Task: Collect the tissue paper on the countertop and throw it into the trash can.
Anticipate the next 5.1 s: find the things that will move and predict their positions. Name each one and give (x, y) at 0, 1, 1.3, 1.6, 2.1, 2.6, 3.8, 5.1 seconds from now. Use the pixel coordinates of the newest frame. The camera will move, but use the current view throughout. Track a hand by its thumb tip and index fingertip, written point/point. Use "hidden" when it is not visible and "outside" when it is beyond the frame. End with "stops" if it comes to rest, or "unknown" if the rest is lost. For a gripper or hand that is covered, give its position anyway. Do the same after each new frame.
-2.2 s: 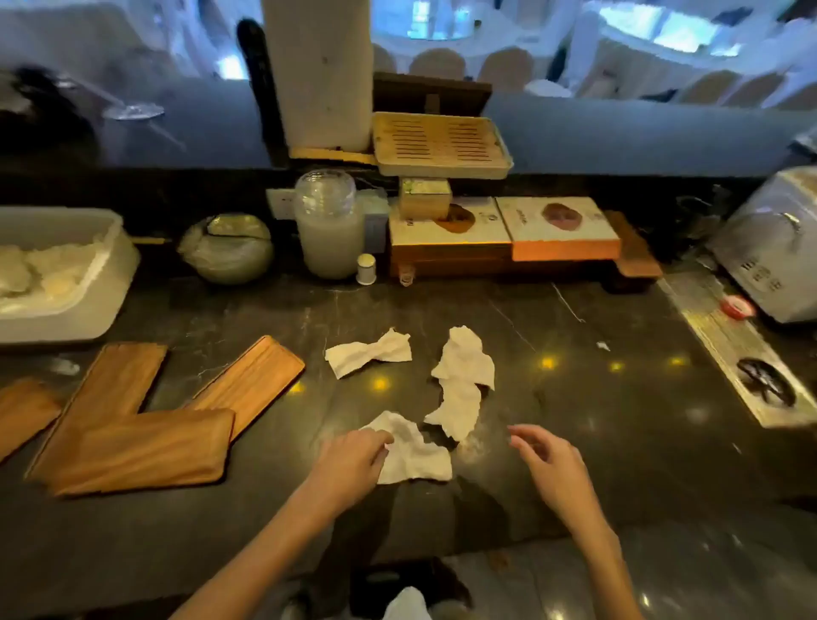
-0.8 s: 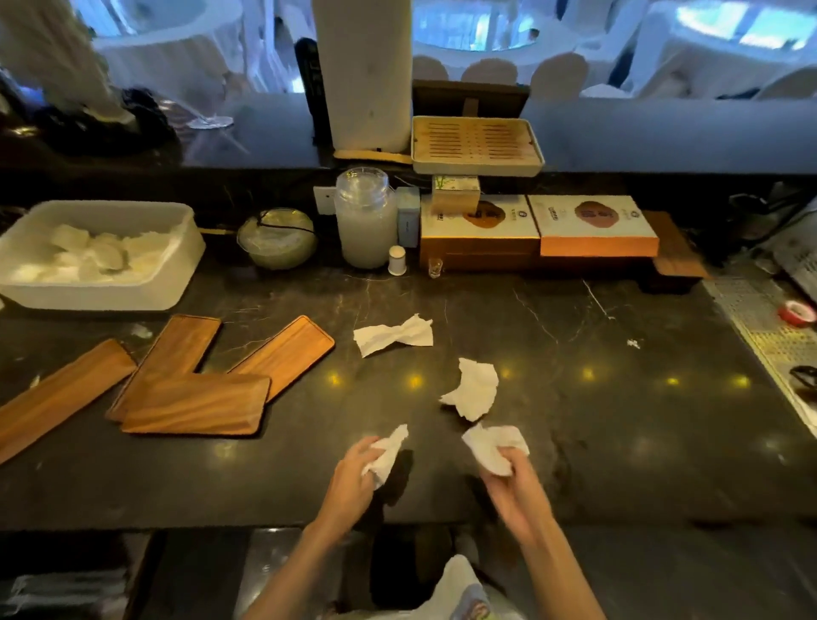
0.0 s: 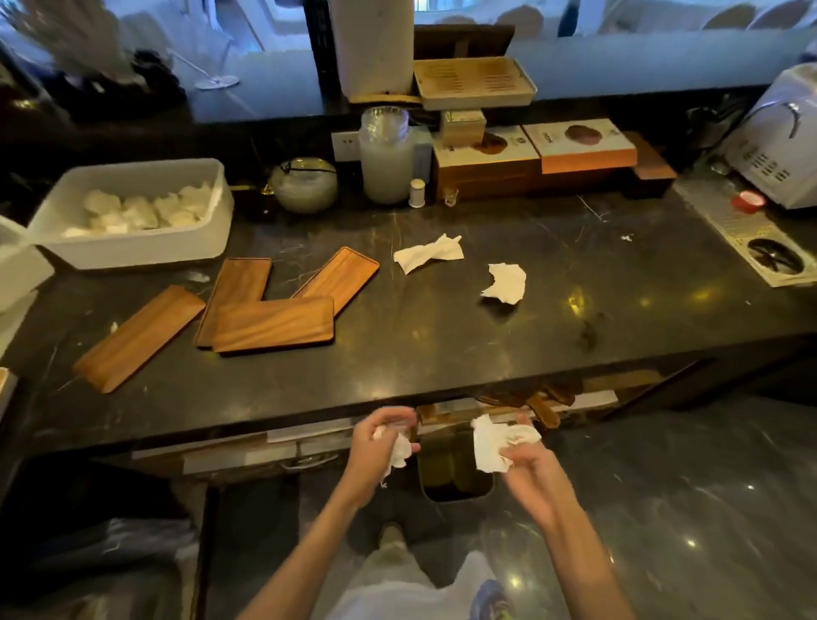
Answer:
white crumpled tissue: (396, 450) (470, 471) (457, 466) (454, 460) (454, 471) (454, 471) hidden hidden
white crumpled tissue: (502, 442) (517, 519) (481, 494) (477, 473) (475, 469) (475, 469) hidden hidden
white crumpled tissue: (506, 283) (506, 283) (506, 283) (506, 283) (506, 283) (506, 283) (506, 283) (462, 335)
white twisted tissue: (428, 253) (428, 253) (428, 253) (428, 253) (428, 253) (428, 253) (428, 253) (415, 284)
left hand: (396, 432)/(412, 418) (479, 468)/(479, 473) (464, 461)/(464, 461) (462, 467)/(464, 460) (480, 464)/(477, 470) (551, 533)/(538, 539) (419, 260)/(422, 263) (406, 322)/(417, 296)
right hand: (500, 455)/(506, 416) (511, 516)/(512, 506) (480, 494)/(480, 486) (476, 469)/(485, 469) (515, 524)/(509, 528) (606, 582)/(600, 576) (508, 280)/(507, 279) (471, 339)/(468, 332)

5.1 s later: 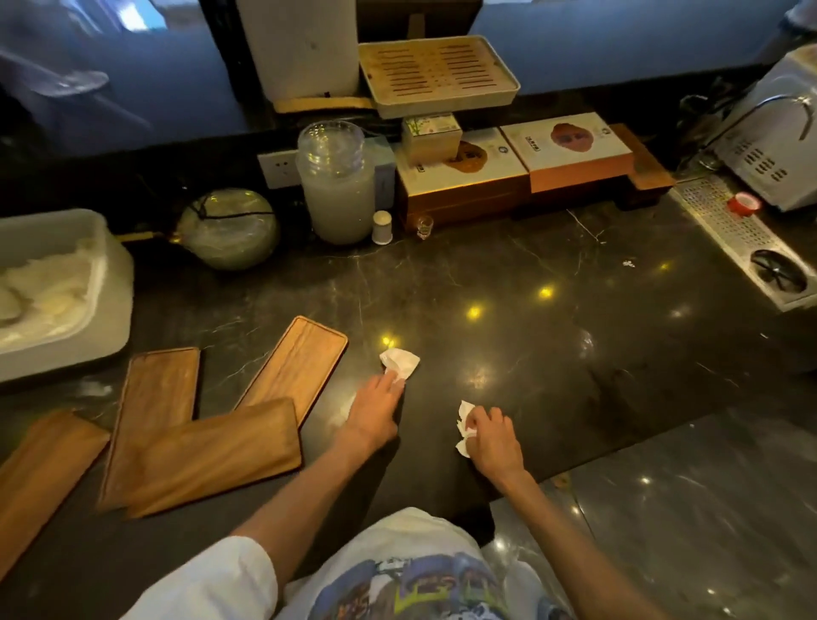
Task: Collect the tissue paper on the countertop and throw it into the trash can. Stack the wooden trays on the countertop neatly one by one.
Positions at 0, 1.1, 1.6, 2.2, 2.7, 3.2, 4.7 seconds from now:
white crumpled tissue: (466, 428) outside (550, 589) (479, 539) (480, 524) (480, 524) hidden
white twisted tissue: (398, 364) outside (464, 549) (442, 511) (452, 513) (494, 545) hidden
left hand: (394, 421)/(402, 381) outside (468, 560)/(465, 541) (453, 513)/(445, 506) (454, 515)/(451, 500) (496, 564)/(491, 561) (199, 550)/(173, 497)
right hand: (478, 435)/(472, 423) outside (538, 597)/(546, 581) (461, 537)/(475, 528) (474, 549)/(478, 532) (538, 615)/(534, 598) (374, 482)/(360, 410)

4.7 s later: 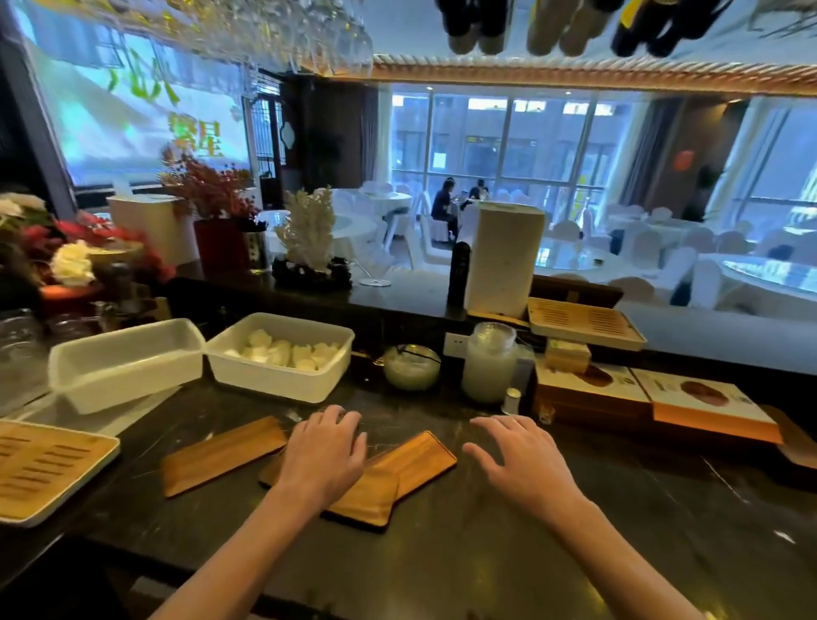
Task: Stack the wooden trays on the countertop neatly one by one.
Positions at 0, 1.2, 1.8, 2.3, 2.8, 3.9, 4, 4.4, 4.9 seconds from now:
wooden tray with diagonal grain: (347, 492) (341, 474) (367, 461) (525, 481) (635, 544) (634, 568) (634, 567) (628, 561) (623, 546)
left hand: (367, 431)/(365, 409) (306, 462)/(298, 459) (324, 454)/(318, 443) (463, 456)/(461, 446) (566, 523)/(548, 496) (600, 600)/(584, 559) (601, 609)/(586, 561) (591, 607)/(583, 559) (447, 504)/(445, 493)
right hand: (464, 445)/(469, 415) (380, 478)/(397, 472) (418, 498)/(429, 485) (610, 504)/(598, 496) (704, 563)/(705, 548) (685, 618)/(678, 587) outside/(677, 586) (676, 614)/(672, 578) (549, 527)/(544, 518)

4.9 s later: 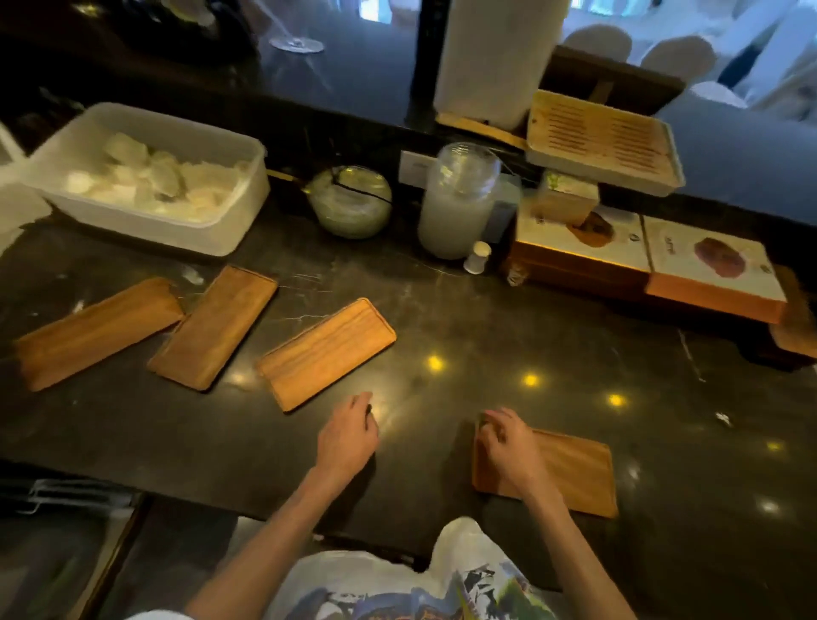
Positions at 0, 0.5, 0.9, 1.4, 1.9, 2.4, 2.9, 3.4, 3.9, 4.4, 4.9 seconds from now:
light wooden tray: (325, 354) (322, 353) (341, 368) (453, 416) (557, 489) (549, 473) (550, 471) (549, 476) (558, 481) (558, 482) (559, 472)
left hand: (371, 413)/(372, 394) (262, 377)/(257, 381) (279, 379)/(275, 363) (383, 404)/(381, 375) (491, 459)/(484, 429) (489, 457)/(477, 424) (491, 455)/(479, 423) (484, 460)/(483, 450) (513, 487)/(511, 443) (513, 479)/(509, 442) (354, 416)/(330, 389)
right hand: (485, 430)/(484, 415) (365, 330)/(386, 306) (409, 349)/(407, 344) (526, 427)/(527, 415) (636, 515)/(627, 498) (621, 488)/(614, 469) (619, 493)/(613, 473) (619, 498)/(614, 481) (608, 509)/(615, 478) (603, 507)/(608, 479) (424, 436)/(431, 395)

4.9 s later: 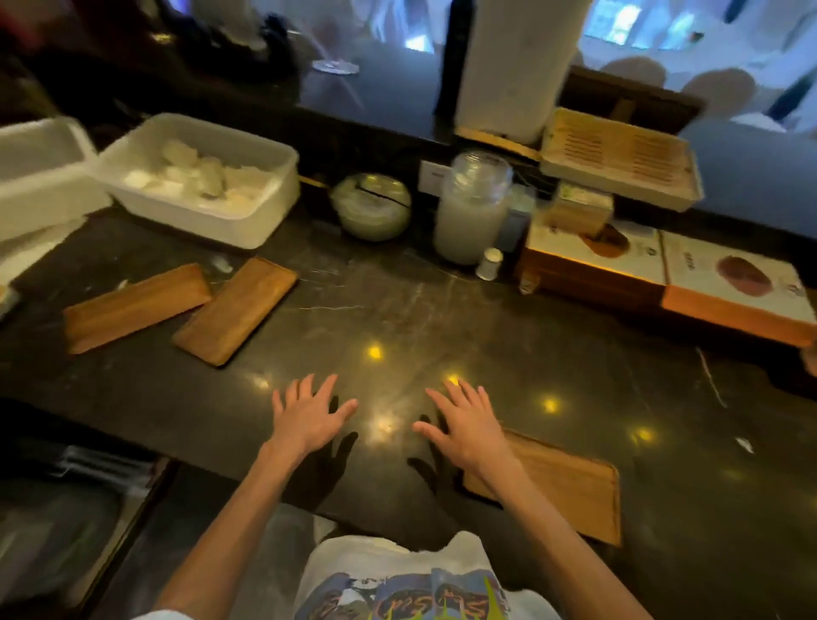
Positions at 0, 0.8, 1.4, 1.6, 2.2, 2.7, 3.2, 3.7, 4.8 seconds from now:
dark wooden tray: (236, 311) (233, 308) (356, 364) (421, 409) (553, 488) (559, 484) (564, 484) (566, 485) hidden
left hand: (352, 396)/(333, 372) (190, 342)/(190, 350) (299, 366)/(290, 358) (362, 397)/(351, 389) (484, 455)/(476, 440) (487, 456)/(479, 436) (481, 452)/(482, 447) (483, 455)/(481, 453) (55, 330)/(65, 334)
right hand: (417, 421)/(428, 385) (269, 277)/(279, 275) (428, 373)/(432, 367) (495, 435)/(499, 427) (627, 534)/(622, 518) (632, 530)/(625, 510) (603, 521)/(621, 489) (599, 521)/(625, 491) (196, 317)/(200, 305)

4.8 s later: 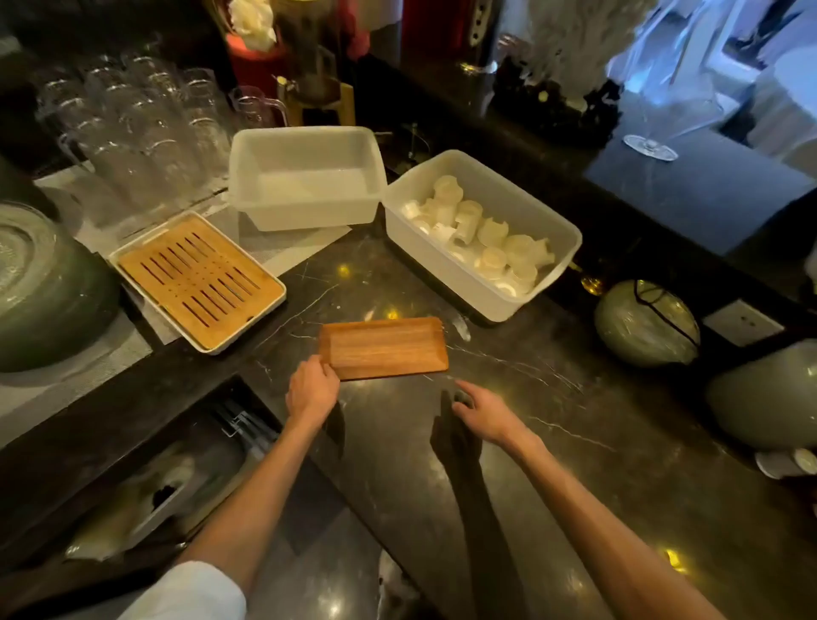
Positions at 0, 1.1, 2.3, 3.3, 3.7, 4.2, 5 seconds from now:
reddish wooden tray: (383, 348) (594, 525) outside outside outside outside outside
left hand: (325, 365)/(325, 365) (549, 498)/(553, 486) outside outside outside outside outside
right hand: (453, 406)/(451, 385) outside outside outside outside outside outside

